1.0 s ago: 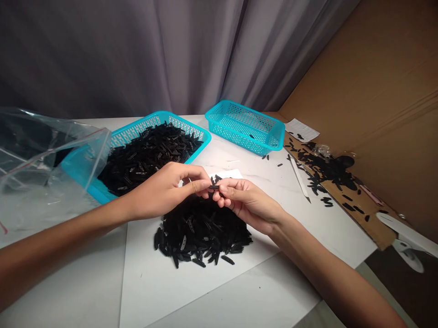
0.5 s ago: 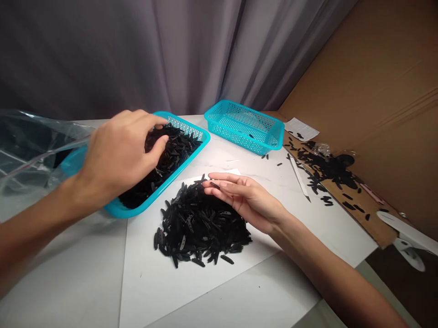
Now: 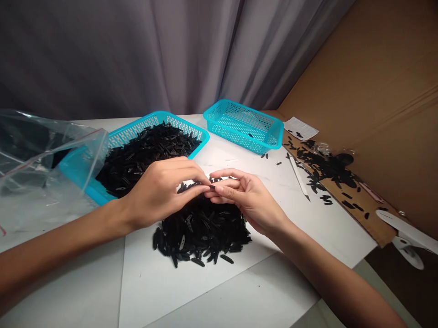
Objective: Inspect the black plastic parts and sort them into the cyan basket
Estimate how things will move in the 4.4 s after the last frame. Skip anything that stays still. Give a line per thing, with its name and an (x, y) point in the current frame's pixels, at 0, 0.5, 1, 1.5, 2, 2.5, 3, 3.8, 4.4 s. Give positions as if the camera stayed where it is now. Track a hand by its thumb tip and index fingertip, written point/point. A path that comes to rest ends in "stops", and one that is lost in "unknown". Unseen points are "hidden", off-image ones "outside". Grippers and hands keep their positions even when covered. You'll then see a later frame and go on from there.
small bunch of black plastic parts: hidden hidden hidden hidden hidden (209, 194) (212, 186) (214, 188) (213, 185)
left hand: (207, 187)/(208, 187) (212, 190)/(211, 188) (210, 185)/(209, 191) (214, 191)/(215, 201) (176, 149)/(172, 143) (204, 197)/(204, 195) (207, 186)/(208, 186) (216, 194)/(215, 181) (216, 186)/(215, 182)
right hand: (214, 186)/(212, 177) (217, 188)/(217, 191) (218, 181)/(216, 190) (218, 181)/(219, 195) (206, 213)/(203, 201) (211, 191)/(210, 196) (215, 185)/(214, 189) (216, 182)/(214, 182) (211, 190)/(209, 190)

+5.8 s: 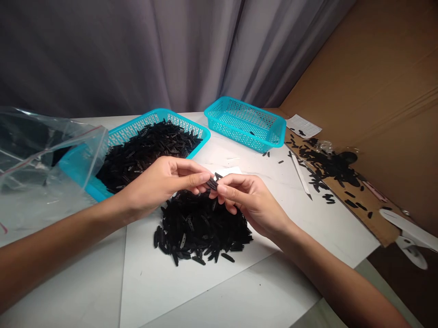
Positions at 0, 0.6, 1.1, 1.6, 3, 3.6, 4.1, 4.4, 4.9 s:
small bunch of black plastic parts: hidden hidden hidden hidden (209, 194) (212, 191) (213, 189) (214, 186) (215, 185)
left hand: (215, 176)/(216, 182) (212, 170)/(213, 180) (216, 183)/(216, 188) (215, 183)/(215, 182) (203, 198)/(208, 192) (207, 190)/(209, 192) (212, 192)/(212, 190) stops
right hand: (215, 188)/(215, 195) (219, 184)/(217, 189) (230, 198)/(213, 200) (215, 185)/(216, 189) (214, 194)/(209, 198) (214, 194)/(214, 187) (213, 193)/(215, 190) (217, 189)/(217, 186) (220, 183)/(222, 171)

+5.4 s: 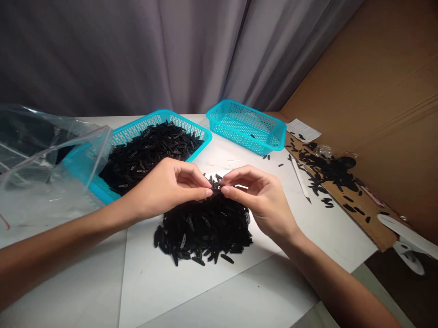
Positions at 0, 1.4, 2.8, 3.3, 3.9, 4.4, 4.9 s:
left hand: (215, 194)/(211, 193) (217, 193)/(214, 183) (219, 177)/(216, 176) (219, 187)/(218, 187) (221, 190)/(219, 188) (220, 191)/(219, 185) (206, 197)/(219, 198)

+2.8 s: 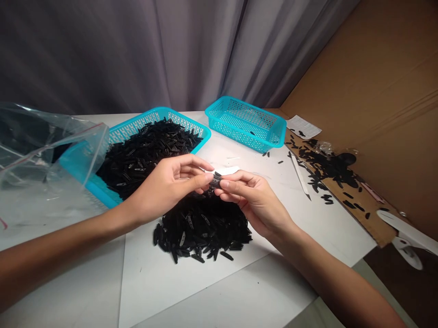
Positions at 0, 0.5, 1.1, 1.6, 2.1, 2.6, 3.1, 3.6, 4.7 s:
left hand: (217, 175)/(215, 173) (217, 185)/(217, 184) (220, 188)/(218, 186) (219, 188)/(218, 182) (205, 194)/(218, 196) (211, 203)/(221, 208) (223, 188)/(219, 188) (221, 187)/(220, 181) (224, 189)/(219, 193)
right hand: (220, 182)/(223, 182) (218, 186)/(220, 182) (219, 185)/(222, 181) (220, 189)/(225, 183) (224, 185)/(224, 174) (218, 186)/(216, 190) (223, 185)/(223, 182) (222, 183)/(223, 180) (219, 182)/(222, 190)

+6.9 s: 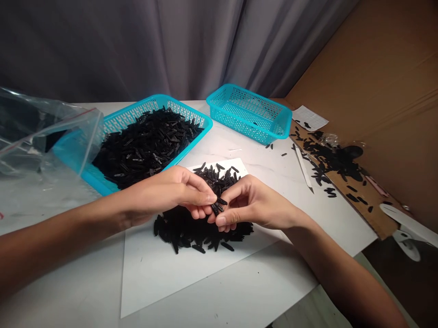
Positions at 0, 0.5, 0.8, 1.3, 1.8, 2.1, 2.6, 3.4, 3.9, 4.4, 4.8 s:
small bunch of black plastic parts: hidden hidden hidden hidden hidden (210, 185) (214, 183) (217, 180) (215, 170) (220, 173) (217, 176)
left hand: (220, 206)/(216, 213) (219, 200)/(217, 208) (218, 201)/(214, 209) (175, 134)/(171, 138) unknown
right hand: (214, 226)/(218, 227) (215, 214)/(219, 224) (216, 215)/(218, 225) (209, 197)/(205, 169) (206, 195)/(203, 178) (213, 187)/(210, 183) (216, 182)/(215, 179) (217, 178)/(217, 179) (219, 178)/(221, 176) (221, 172)/(224, 171) (219, 175)/(221, 175)

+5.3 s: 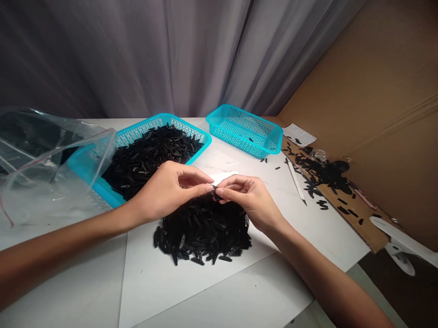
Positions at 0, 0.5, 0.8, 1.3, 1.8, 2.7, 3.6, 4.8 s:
left hand: (216, 186)/(217, 187) (213, 187)/(216, 187) (217, 189)/(218, 189) (211, 191)/(212, 194) (212, 195)/(215, 194) (212, 191)/(212, 191) (210, 192)/(212, 193) (208, 189)/(209, 190)
right hand: (214, 192)/(217, 192) (214, 193)/(216, 193) (212, 196)/(216, 195) (217, 192)/(218, 186) (213, 197)/(215, 186) (216, 191)/(218, 184) (212, 192)/(208, 197) (217, 191)/(213, 186)

